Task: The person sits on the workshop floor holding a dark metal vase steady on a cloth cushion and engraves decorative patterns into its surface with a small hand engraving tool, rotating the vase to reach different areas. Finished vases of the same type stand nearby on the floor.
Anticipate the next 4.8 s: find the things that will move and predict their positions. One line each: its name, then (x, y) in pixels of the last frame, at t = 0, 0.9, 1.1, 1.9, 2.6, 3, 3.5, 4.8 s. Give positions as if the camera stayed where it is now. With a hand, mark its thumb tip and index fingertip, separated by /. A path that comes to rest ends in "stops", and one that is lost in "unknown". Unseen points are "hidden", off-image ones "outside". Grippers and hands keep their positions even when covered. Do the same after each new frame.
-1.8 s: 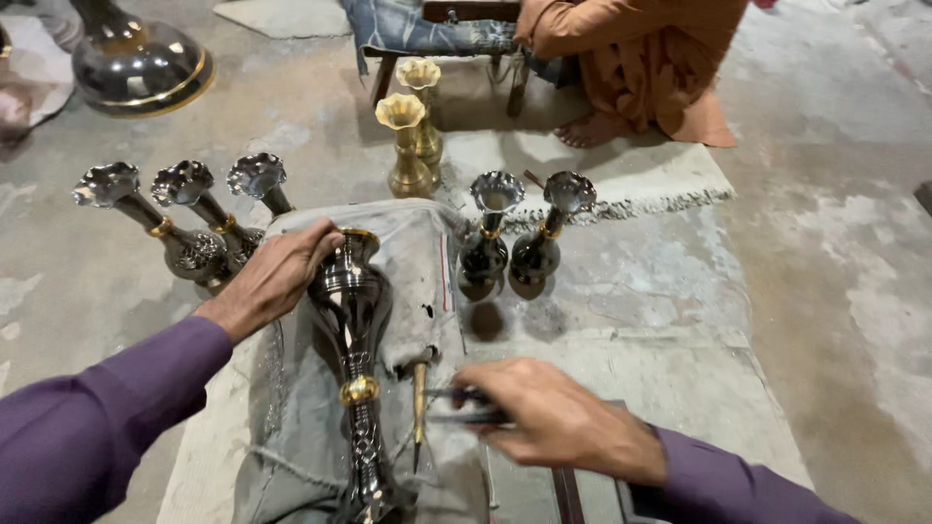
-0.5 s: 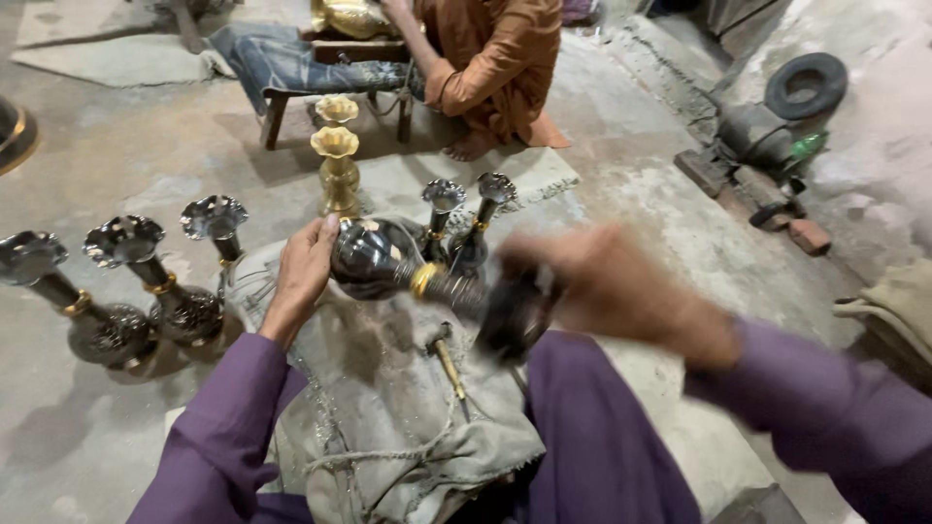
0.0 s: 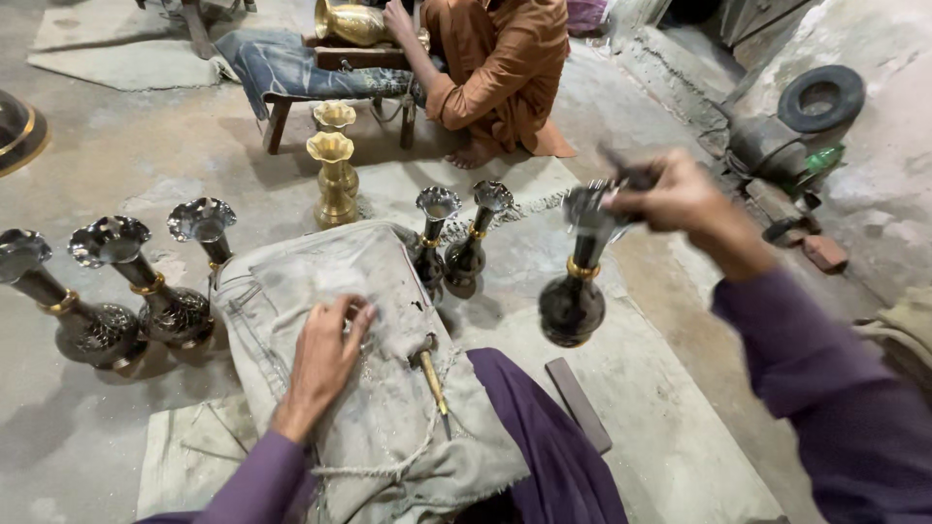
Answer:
dark metal vase with gold ring: (581, 272) (527, 219) stops
dark metal vase with gold ring: (475, 239) (475, 239) (475, 239) (507, 259) (390, 373) (393, 387) (385, 389) (395, 395)
black two-pronged metal divider: (626, 172) (582, 190) (550, 177) (571, 181) (527, 298) (492, 391) (459, 322) (431, 337)
left hand: (377, 302)/(368, 298) (374, 334)/(361, 329) (375, 331)/(363, 328) (368, 316)/(361, 312) (321, 317)/(310, 297) (370, 343)/(347, 303) (387, 354)/(361, 293) (392, 345)/(348, 294)
right hand: (603, 203)/(607, 197) (558, 181)/(575, 180) (515, 171)/(528, 166) (534, 221)/(553, 155) (470, 481)/(478, 475) (464, 435)/(462, 399) (452, 346)/(442, 302) (431, 356)/(416, 317)

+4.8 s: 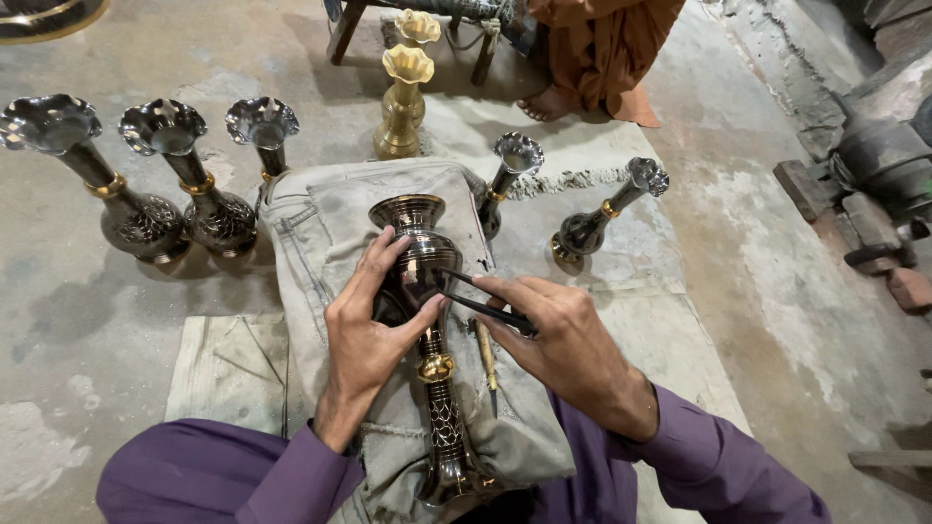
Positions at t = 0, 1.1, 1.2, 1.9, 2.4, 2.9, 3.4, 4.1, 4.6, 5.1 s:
black two-pronged metal divider: (488, 303) (480, 295) (481, 296) (447, 294) (462, 282) (481, 268) (471, 282) (458, 300) (469, 289) (478, 279)
left hand: (439, 300)/(404, 237) (437, 299)/(403, 236) (438, 299)/(404, 236) (397, 292)/(410, 269) (433, 298)/(445, 276) (438, 288)/(450, 257) (420, 293)/(426, 287) (427, 194)/(416, 199) stops
right hand: (483, 323)/(476, 278) (474, 312)/(470, 268) (474, 312)/(471, 268) (486, 327)/(472, 320) (464, 279)/(426, 230) (483, 282)/(464, 198) (368, 280)/(354, 204) (495, 346)/(509, 341) (437, 310)/(449, 321) (481, 277)/(474, 267)

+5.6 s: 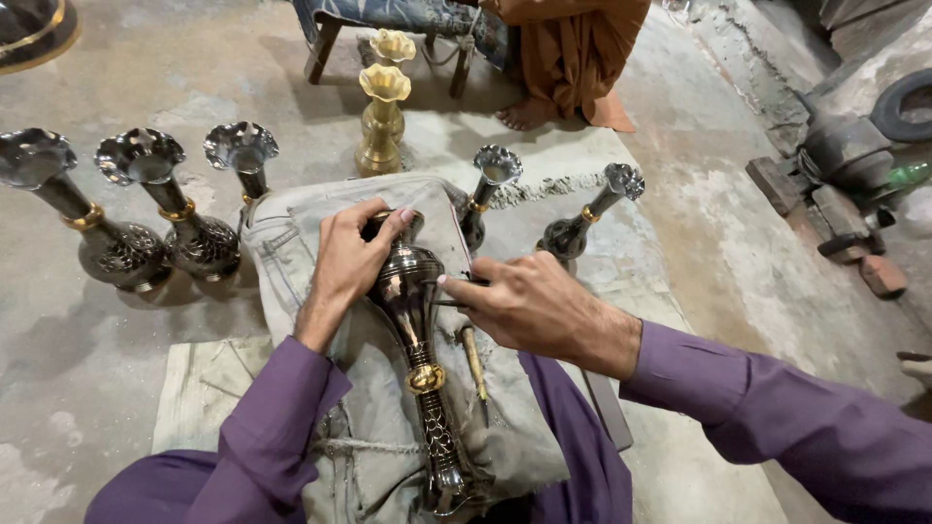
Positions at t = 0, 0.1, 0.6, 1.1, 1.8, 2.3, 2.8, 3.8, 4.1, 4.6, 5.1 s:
black two-pronged metal divider: (457, 293) (469, 303) (453, 320) (472, 317) (488, 304) (508, 313) (495, 317) (486, 322) (485, 319) (466, 321) (460, 324)
left hand: (407, 209)/(394, 218) (406, 212)/(393, 223) (404, 212)/(389, 220) (403, 213)/(390, 218) (381, 208)/(382, 231) (417, 218)/(413, 216) (427, 324)/(393, 253) (427, 319)/(394, 253) (428, 319)/(395, 253) (436, 325)/(400, 251) (433, 319)/(403, 248)
right hand: (471, 309)/(450, 280) (468, 322)/(459, 286) (454, 312)/(461, 334) (460, 302)/(463, 317) (477, 328)/(477, 293) (499, 335)/(484, 286) (487, 334)/(482, 291) (478, 338)/(475, 298) (476, 335)/(473, 292) (476, 346)/(445, 310) (481, 354)/(443, 315)

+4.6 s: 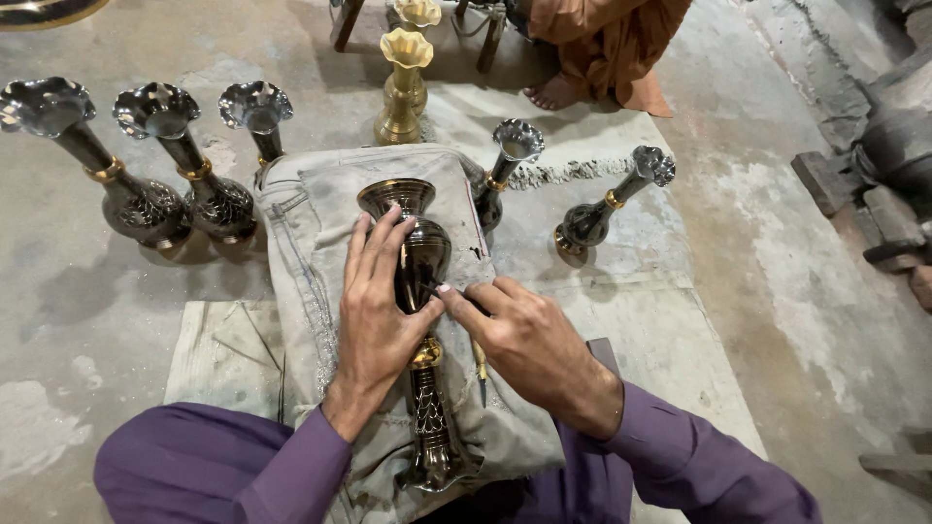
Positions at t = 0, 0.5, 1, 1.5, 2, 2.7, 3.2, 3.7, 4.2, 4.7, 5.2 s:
black two-pronged metal divider: (469, 298) (463, 301) (470, 297) (476, 294) (482, 290) (467, 289) (467, 289) (466, 280) (465, 273) (460, 268) (443, 271)
left hand: (440, 301)/(407, 222) (437, 294)/(410, 219) (434, 301)/(411, 217) (405, 173)/(403, 180) (421, 177)/(414, 182) (424, 175)/(416, 178) (412, 171)/(409, 171) (438, 292)/(444, 262) (428, 283)/(436, 259) (424, 282)/(433, 255) (421, 286)/(431, 261)
right hand: (478, 325)/(449, 285) (482, 333)/(447, 290) (470, 323)/(445, 285) (475, 304)/(464, 300) (473, 305)/(473, 274) (456, 297)/(454, 279) (453, 296)/(450, 277) (458, 292)/(468, 273) (459, 282)/(464, 265) (462, 279)/(460, 262) (464, 268)/(460, 262)

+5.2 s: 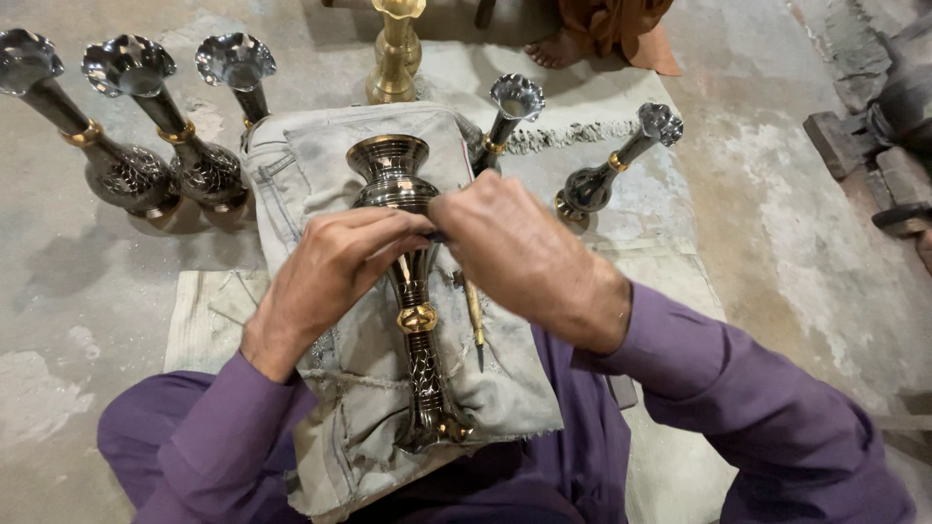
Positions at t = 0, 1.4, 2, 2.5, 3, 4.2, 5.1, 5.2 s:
left hand: (416, 251)/(425, 225) (359, 204)/(363, 183) (350, 208)/(358, 190) (393, 232)/(410, 215) (417, 241)/(425, 220) (394, 260)/(393, 253) (422, 134)/(409, 137) (422, 135)/(410, 135)
right hand: (460, 232)/(455, 227) (458, 240)/(437, 216) (463, 224)/(460, 219) (462, 243)/(465, 240) (413, 212)/(377, 146) (345, 245)/(351, 196) (471, 280)/(484, 279) (461, 285)/(475, 286)

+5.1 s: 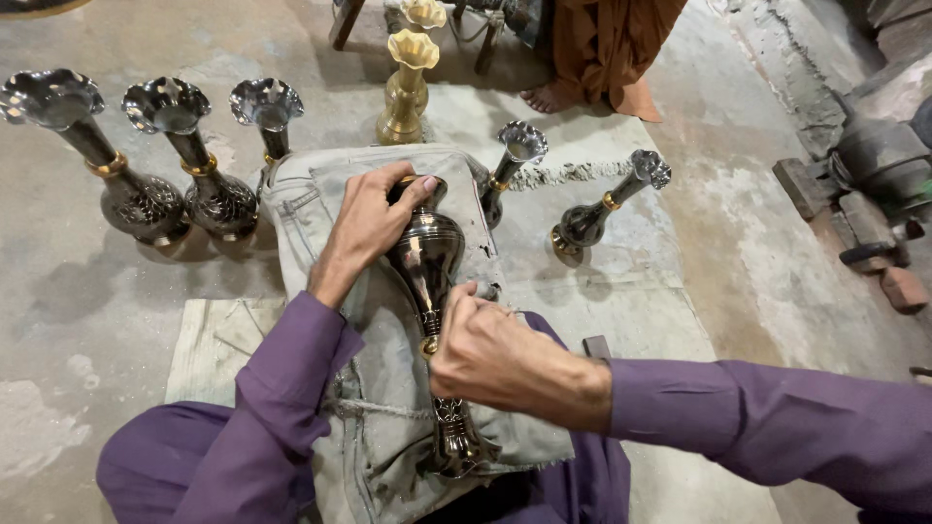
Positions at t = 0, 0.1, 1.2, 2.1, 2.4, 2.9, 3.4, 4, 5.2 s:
black two-pronged metal divider: hidden hidden (462, 269) (477, 293) (488, 302) (464, 271) (501, 281) (531, 295) (497, 286)
left hand: (437, 173)/(423, 175) (437, 174)/(424, 173) (431, 173)/(412, 183) (427, 174)/(409, 184) (428, 174)/(409, 187) (426, 176)/(410, 187) (403, 171)/(406, 186) (423, 186)/(414, 184) (420, 289)/(443, 247)
right hand: (484, 311)/(496, 311) (474, 316)/(487, 317) (485, 272)/(483, 263) (463, 294)/(471, 282) (473, 272)/(469, 310) (458, 277)/(469, 251) (486, 307)/(486, 268) (518, 318)/(513, 265) (486, 302)/(481, 263)

